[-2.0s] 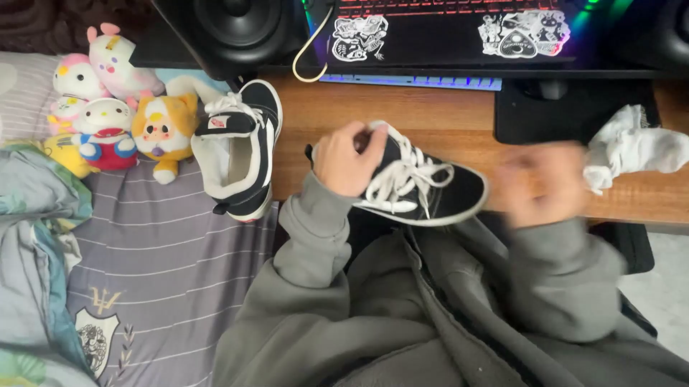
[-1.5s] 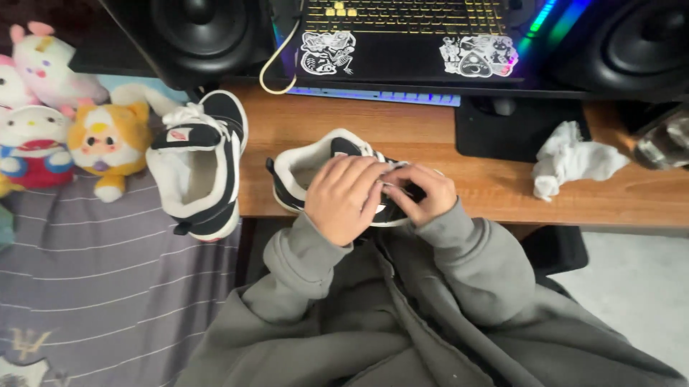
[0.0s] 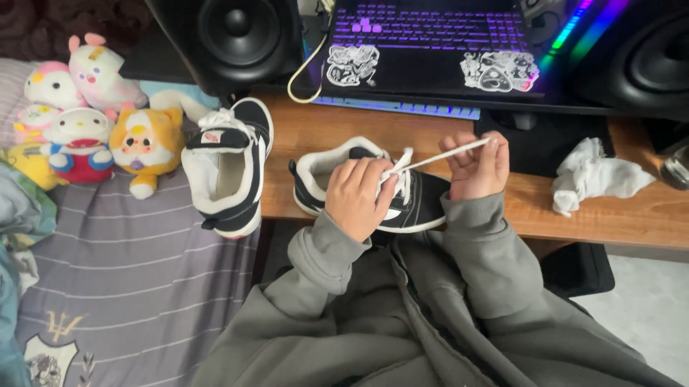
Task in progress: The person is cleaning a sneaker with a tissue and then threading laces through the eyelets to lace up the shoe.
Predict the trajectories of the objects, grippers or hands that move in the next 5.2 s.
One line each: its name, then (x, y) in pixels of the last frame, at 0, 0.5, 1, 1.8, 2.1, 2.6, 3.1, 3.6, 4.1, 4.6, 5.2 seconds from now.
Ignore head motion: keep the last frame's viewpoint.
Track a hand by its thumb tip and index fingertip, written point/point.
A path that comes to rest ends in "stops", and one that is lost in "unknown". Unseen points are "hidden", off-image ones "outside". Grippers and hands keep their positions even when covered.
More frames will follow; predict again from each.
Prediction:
black and white sneaker: (374, 189) (372, 188) (373, 188) (372, 188) (375, 190) (376, 189) (374, 189) (385, 202) stops
white shoelace: (409, 169) (417, 175) (414, 167) (397, 186) (408, 182) (407, 171) (407, 171) (395, 185) (391, 182) (395, 182) (401, 183)
crumpled white tissue: (595, 176) (595, 176) (595, 176) (595, 176) (595, 176) (590, 173) (604, 154) (605, 161) stops
left hand: (398, 175)/(390, 167) (395, 175)/(390, 168) (386, 170)/(384, 164) (404, 194)/(402, 177) (389, 188)/(394, 170) (387, 178)/(387, 169) (388, 186)/(390, 175) (388, 183)/(392, 173) (388, 177)/(385, 172) (393, 184)/(378, 186) (395, 188)/(384, 195)
right hand: (494, 141)/(483, 137) (514, 157)/(500, 152) (528, 154)/(516, 151) (402, 186)/(391, 181) (477, 149)/(454, 152) (551, 172)/(589, 143) (570, 174)/(607, 140) (393, 195)/(398, 180) (387, 188)/(390, 177) (402, 183)/(406, 189) (409, 184)/(401, 175)

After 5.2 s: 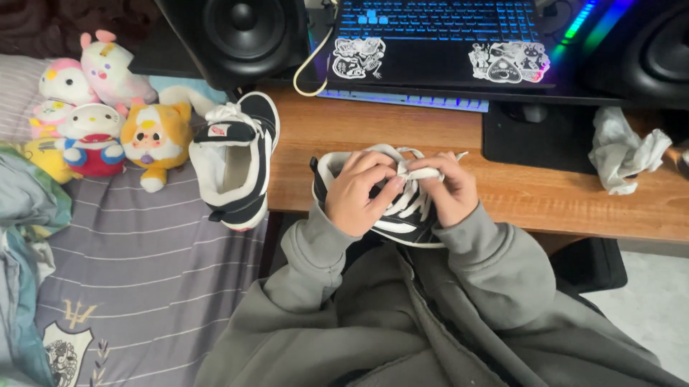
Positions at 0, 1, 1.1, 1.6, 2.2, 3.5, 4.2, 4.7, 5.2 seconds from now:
white shoelace: (409, 175) (407, 171) (407, 171) (411, 177) (415, 174) (406, 173) (406, 173) (396, 163) (407, 182)
left hand: (403, 180)/(392, 187) (399, 174)/(389, 187) (399, 175)/(386, 187) (395, 175)/(378, 189) (397, 172)/(393, 181) (377, 159)/(373, 137) (400, 169)/(398, 167) (327, 148)/(335, 140) (299, 132)/(301, 132)
right hand: (418, 176)/(410, 167) (398, 185)/(410, 180) (402, 182)/(414, 181) (426, 180)/(434, 186) (397, 198)/(443, 140) (416, 171)/(413, 168) (413, 177)/(412, 172) (428, 168)/(421, 161) (476, 139)/(467, 130)

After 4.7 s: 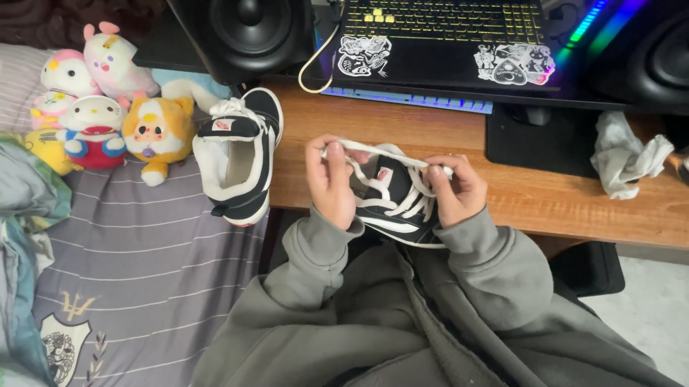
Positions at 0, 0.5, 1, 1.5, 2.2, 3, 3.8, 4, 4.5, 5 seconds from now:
white shoelace: (401, 163) (411, 182) (407, 188) (402, 193) (399, 201) (401, 212) (400, 207) (407, 206) (418, 201) (417, 207)
left hand: (332, 146)/(340, 139) (305, 130)/(307, 130) (329, 134)/(327, 132) (360, 153)/(367, 149) (396, 181)/(377, 187) (399, 178)/(369, 197) (400, 190)/(389, 181) (399, 181)/(388, 180) stops
right hand: (433, 169)/(426, 162) (481, 141)/(472, 132) (436, 192)/(443, 182) (420, 182)/(419, 171) (388, 206)/(403, 206) (394, 217)/(420, 219) (393, 214)/(401, 218) (414, 205)/(424, 213) (415, 198)/(424, 210) (395, 204)/(406, 209)

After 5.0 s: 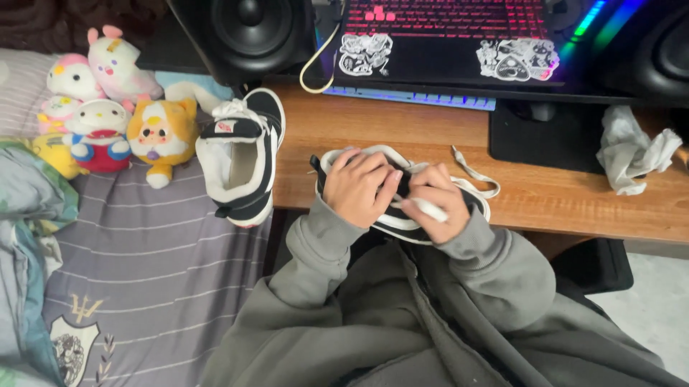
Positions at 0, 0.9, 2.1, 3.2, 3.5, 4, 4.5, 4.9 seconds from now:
white shoelace: (422, 205) (431, 208) (425, 222) (440, 202) (421, 217) (419, 221) (425, 228) (436, 224)
right hand: (400, 203)/(411, 208) (395, 208)/(413, 208) (389, 208)/(392, 200) (424, 189)/(426, 188) (398, 210)/(398, 198) (393, 207)/(397, 192) (395, 207)/(402, 191) (422, 212)/(424, 208)

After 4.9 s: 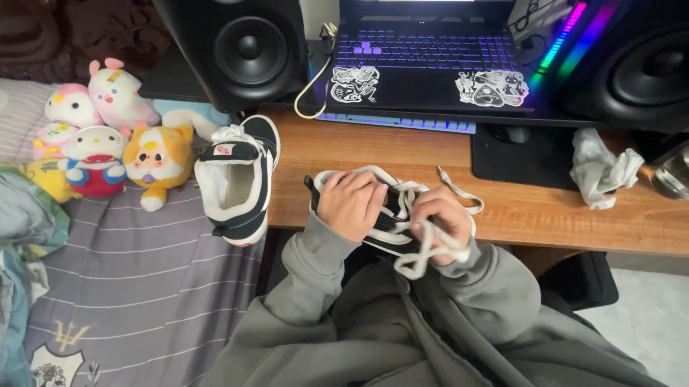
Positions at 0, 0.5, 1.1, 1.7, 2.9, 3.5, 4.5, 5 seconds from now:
white shoelace: (424, 236) (454, 188) (418, 198) (418, 199) (405, 200) stops
left hand: (385, 188)/(376, 199) (388, 190)/(379, 197) (385, 185)/(390, 164) (385, 188)/(387, 171) (392, 198)/(400, 178) (372, 184)/(380, 189) (381, 178)/(376, 185) (378, 179)/(382, 174)
right hand: (411, 226)/(412, 222) (496, 155)/(507, 136) (412, 189)/(417, 165) (404, 193)/(416, 195) (399, 194)/(403, 189) (399, 188)/(402, 184) (405, 180)/(405, 176) (401, 182)/(399, 176)

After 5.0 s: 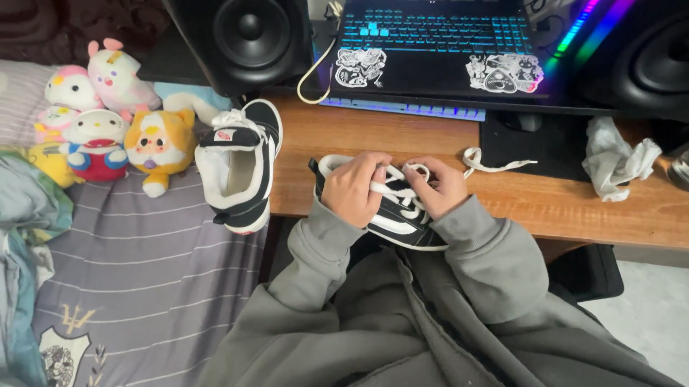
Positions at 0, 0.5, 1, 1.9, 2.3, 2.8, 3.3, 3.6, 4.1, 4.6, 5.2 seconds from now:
white shoelace: (408, 188) (412, 188) (420, 185) (431, 174) (431, 171) (427, 171) (437, 163) (440, 163) (460, 187) (451, 192) (458, 191)
right hand: (407, 170)/(406, 164) (412, 170)/(415, 160) (431, 157)/(428, 160) (436, 156)/(428, 158) (411, 166)/(414, 163) (406, 171)/(411, 167) (421, 160)/(430, 145) (435, 151)/(434, 150) (492, 156)/(525, 130) (486, 169)/(475, 159) (496, 166)/(501, 155)

